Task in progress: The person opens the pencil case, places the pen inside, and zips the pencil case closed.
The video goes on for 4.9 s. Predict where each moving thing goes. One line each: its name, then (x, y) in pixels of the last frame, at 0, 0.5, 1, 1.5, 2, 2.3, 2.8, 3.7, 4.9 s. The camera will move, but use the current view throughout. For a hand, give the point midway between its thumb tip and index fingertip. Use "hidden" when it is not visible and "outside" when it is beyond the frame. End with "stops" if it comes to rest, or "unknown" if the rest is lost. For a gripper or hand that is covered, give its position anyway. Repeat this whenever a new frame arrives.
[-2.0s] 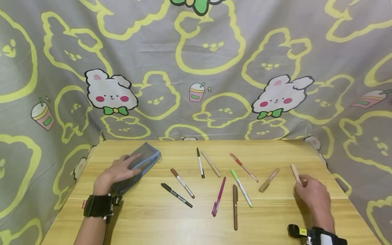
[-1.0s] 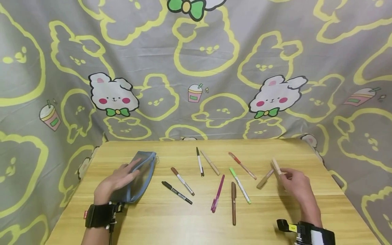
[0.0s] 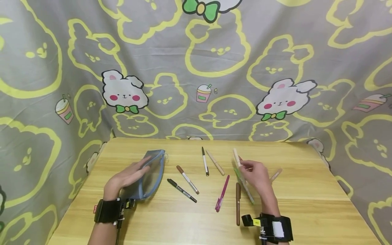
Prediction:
cream pen: (238, 161) (228, 161) (217, 160) (204, 161) (190, 161) (184, 162) (178, 166) (163, 172) hidden
right hand: (245, 166) (233, 165) (223, 163) (209, 163) (196, 164) (189, 165) (184, 169) (168, 172) (176, 168)

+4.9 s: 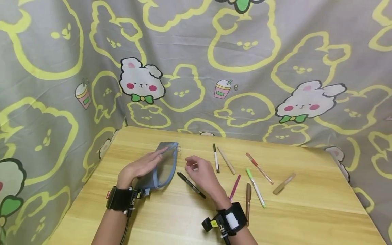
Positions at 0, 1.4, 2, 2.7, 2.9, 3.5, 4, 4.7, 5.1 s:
tan pen: (284, 184) (284, 184) (284, 185) (284, 186) (287, 184) (289, 183) (289, 177) (277, 168) (264, 164)
right hand: (189, 164) (260, 156) (285, 168) (291, 187) (292, 187) (294, 185) (295, 175) (283, 167) (269, 163)

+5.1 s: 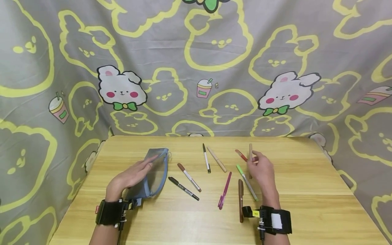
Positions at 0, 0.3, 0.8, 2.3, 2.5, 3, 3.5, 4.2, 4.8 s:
tan pen: (251, 159) (245, 157) (235, 157) (207, 163) (203, 165) (198, 167) (188, 171) (174, 171) (165, 173)
right hand: (257, 157) (250, 156) (241, 156) (212, 163) (208, 165) (202, 168) (193, 171) (177, 172) (168, 172)

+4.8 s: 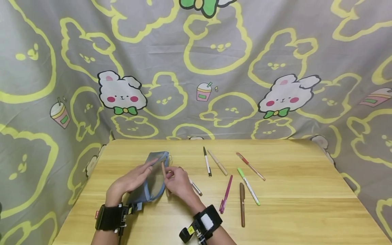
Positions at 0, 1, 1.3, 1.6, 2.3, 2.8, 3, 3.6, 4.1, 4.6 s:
right hand: (168, 175) (170, 172) (178, 169) (184, 171) (209, 162) (230, 156) (240, 154) (254, 159) (256, 164) (255, 167)

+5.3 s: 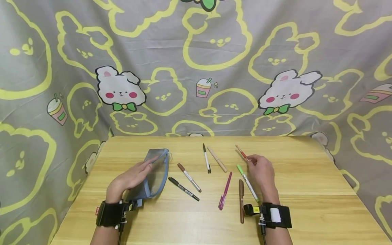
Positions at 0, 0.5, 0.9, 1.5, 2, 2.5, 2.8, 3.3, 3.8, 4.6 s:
clear pen with red grip: (249, 161) (243, 161) (233, 162) (221, 164) (213, 165) (210, 166) (206, 169) (196, 169) (183, 173) (167, 175)
right hand: (253, 161) (246, 160) (237, 161) (224, 163) (218, 165) (214, 166) (211, 169) (201, 169) (189, 173) (171, 175)

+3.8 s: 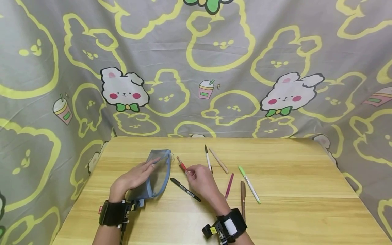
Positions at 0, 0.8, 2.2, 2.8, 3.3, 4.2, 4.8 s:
clear pen with red grip: (187, 173) (171, 175) hidden hidden hidden hidden hidden
right hand: (191, 174) (173, 175) (185, 176) (211, 166) (232, 163) (251, 172) (251, 176)

